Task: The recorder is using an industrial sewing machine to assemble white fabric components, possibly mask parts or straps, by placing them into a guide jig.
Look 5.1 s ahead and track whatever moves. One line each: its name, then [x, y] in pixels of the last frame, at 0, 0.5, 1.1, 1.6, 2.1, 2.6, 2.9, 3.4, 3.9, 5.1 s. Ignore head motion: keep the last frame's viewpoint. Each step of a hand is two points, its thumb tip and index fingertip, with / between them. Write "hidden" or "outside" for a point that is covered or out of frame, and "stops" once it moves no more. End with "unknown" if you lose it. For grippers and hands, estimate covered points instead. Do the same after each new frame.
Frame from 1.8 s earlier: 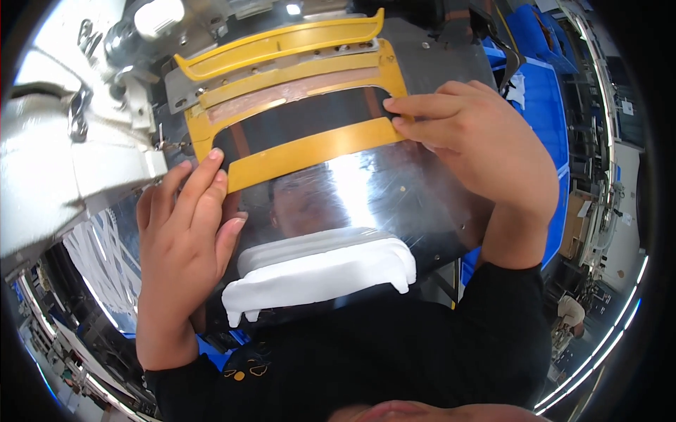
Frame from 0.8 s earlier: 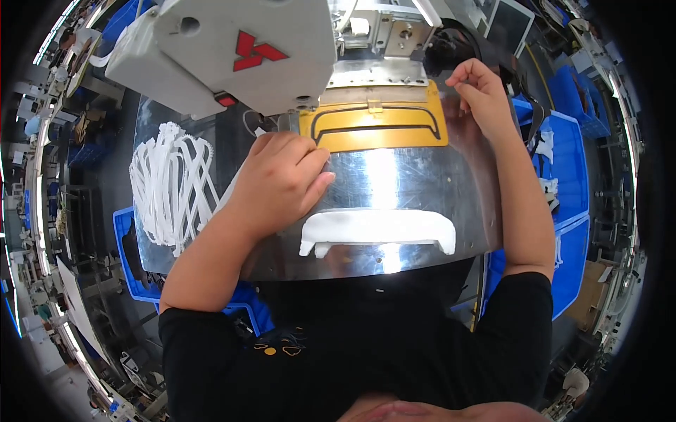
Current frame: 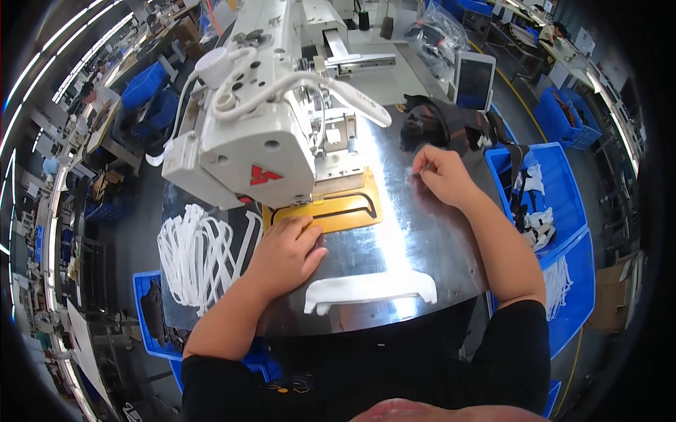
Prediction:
yellow hinged sewing jig: [322, 209] [332, 208] [353, 201] [350, 182] [351, 182] [355, 180] [347, 188] [328, 197] [311, 205] [277, 205]
left hand: [321, 253]/[318, 229] [324, 258]/[322, 231] [324, 260]/[324, 233] [322, 257]/[318, 228] [320, 255]/[308, 221] [314, 243]/[291, 210] [310, 238]/[284, 206] [314, 240]/[293, 203] [314, 246]/[296, 205] [317, 247]/[292, 199]
right hand: [426, 174]/[420, 171] [410, 193]/[405, 189] [405, 209]/[399, 201] [405, 204]/[393, 187] [401, 203]/[392, 188] [402, 202]/[397, 191] [398, 205]/[391, 193] [368, 211]/[364, 199] [355, 213]/[345, 203] [338, 223]/[332, 216]

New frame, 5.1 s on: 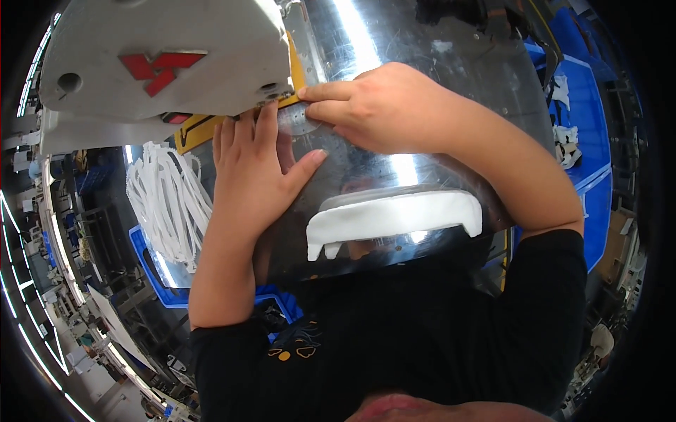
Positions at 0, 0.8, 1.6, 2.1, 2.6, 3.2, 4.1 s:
yellow hinged sewing jig: [254, 110] [250, 115] [281, 113] [282, 114] [327, 99] [379, 69] [375, 71]
left hand: [313, 156]/[269, 99] [309, 167]/[274, 112] [338, 175]/[323, 121] [334, 164]/[323, 120] [342, 161]/[337, 120] [328, 162]/[323, 134] [322, 156]/[314, 132]
right hand: [339, 122]/[329, 112] [347, 130]/[334, 127] [378, 137]/[386, 134] [360, 125]/[355, 120] [376, 93]/[374, 82] [423, 38]/[414, 32] [400, 83]/[392, 60]

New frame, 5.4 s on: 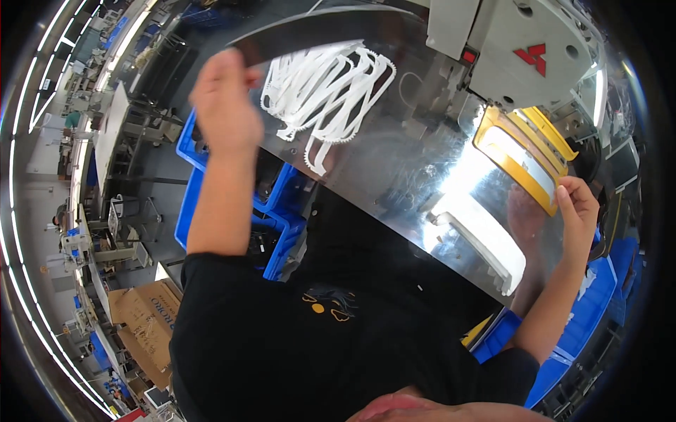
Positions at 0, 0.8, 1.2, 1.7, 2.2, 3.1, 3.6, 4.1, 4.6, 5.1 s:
thin white notched strip: hidden [305, 102] [405, 117] [519, 153] [518, 149] [514, 152] [514, 153] [515, 151] stops
left hand: [227, 60]/[239, 61] [312, 123]/[316, 114] [388, 130]/[394, 115] [481, 128]/[481, 116] [466, 155]/[477, 136] [459, 165]/[473, 137] [461, 162]/[472, 140] [464, 159]/[472, 140] [464, 158]/[473, 140] [468, 177]/[470, 159]
right hand: [559, 188]/[557, 183] [537, 188]/[534, 185] [531, 198]/[537, 178] [548, 197]/[547, 197] [541, 191]/[546, 213] [541, 192]/[556, 211] [545, 202]/[558, 207] [525, 188]/[524, 170] [519, 186]/[527, 169] [524, 178]/[528, 161]

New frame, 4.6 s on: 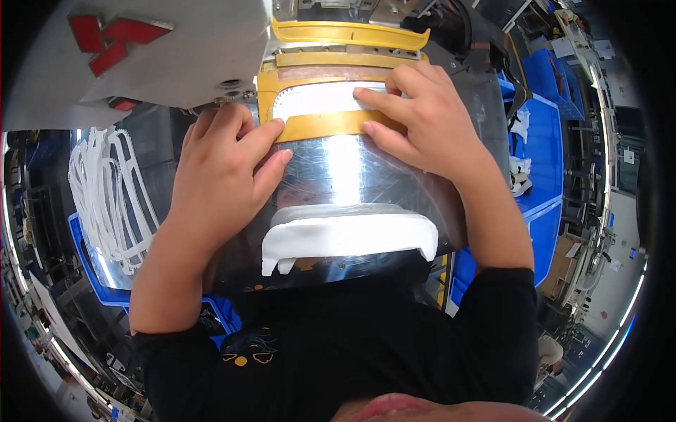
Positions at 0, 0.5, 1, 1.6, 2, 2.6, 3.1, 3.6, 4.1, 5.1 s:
white curved fabric piece: [350, 234] [350, 234] [349, 234] [347, 227] [428, 77] [334, 99] [339, 98] [353, 97] stops
left hand: [275, 157]/[273, 127] [288, 185]/[277, 162] [307, 229]/[283, 218] [310, 220]/[292, 208] [319, 220]/[301, 199] [308, 184]/[298, 120] [296, 173]/[283, 120] [283, 172]/[276, 127] [276, 179]/[269, 130] [268, 180]/[261, 137]
right hand: [372, 127]/[370, 98] [373, 111]/[367, 87] [363, 150]/[358, 116] [394, 256]/[395, 232] [465, 83]/[437, 53] [329, 91]/[339, 88] [332, 92]/[354, 83] [395, 94]/[416, 102] [393, 100]/[422, 104] [466, 36]/[463, 37]

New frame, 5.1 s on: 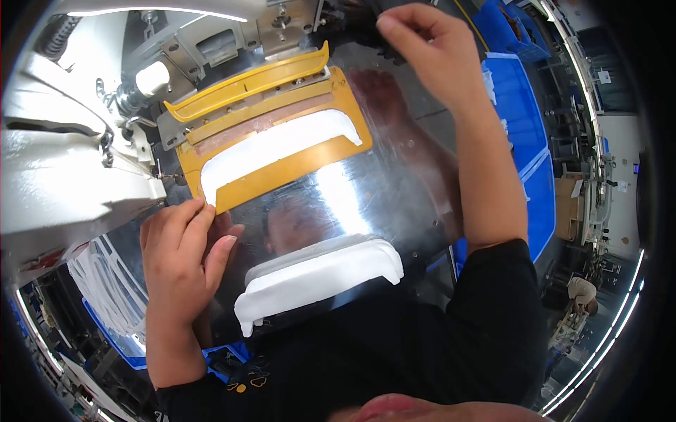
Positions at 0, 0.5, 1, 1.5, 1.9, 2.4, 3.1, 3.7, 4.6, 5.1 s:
white curved fabric piece: [277, 142] [276, 143] [268, 146] [226, 185] hidden hidden hidden hidden hidden hidden
dark striped fabric piece: hidden outside outside [257, 144] [250, 151] [254, 148] [258, 145] [275, 139] [275, 144] [279, 144]
left hand: [227, 241]/[207, 206] [235, 235]/[217, 211] [237, 229]/[217, 208] [226, 220]/[211, 208] [242, 227]/[220, 189] [242, 230]/[220, 192] [236, 222]/[223, 196] [229, 220]/[218, 201] [218, 229]/[208, 204] [216, 230]/[205, 207]
right hand: [382, 28]/[382, 28] outside outside [253, 148]/[264, 135] [256, 151]/[269, 136] [251, 155]/[271, 137] [248, 158]/[269, 137] [314, 122]/[337, 113] [322, 130]/[348, 124] [359, 135]/[382, 123]

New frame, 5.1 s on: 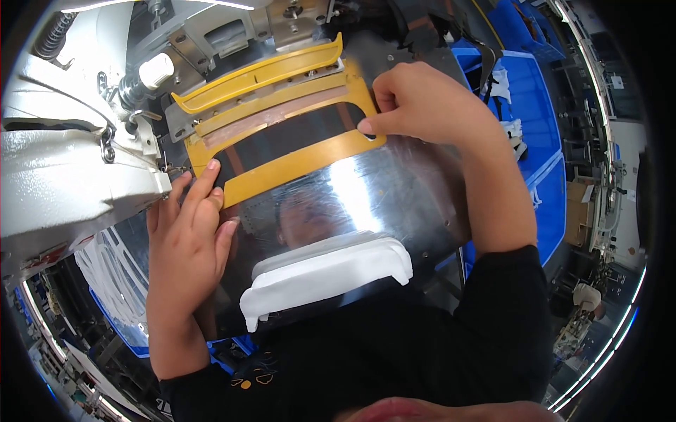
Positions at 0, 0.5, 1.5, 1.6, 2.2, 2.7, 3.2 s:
yellow hinged sewing jig: [280, 124] [280, 124] [282, 126] [286, 134] [283, 133] [234, 154] [223, 158]
left hand: [223, 223]/[212, 200] [225, 226]/[210, 199] [233, 232]/[227, 213] [233, 233]/[226, 211] [243, 226]/[232, 201] [254, 227]/[241, 186] [250, 227]/[237, 185]
right hand: [369, 129]/[394, 117] [398, 140]/[372, 132] [383, 45]/[373, 39] [397, 36]/[387, 32] [358, 138]/[351, 127] [325, 167]/[305, 150] [320, 172]/[297, 155]

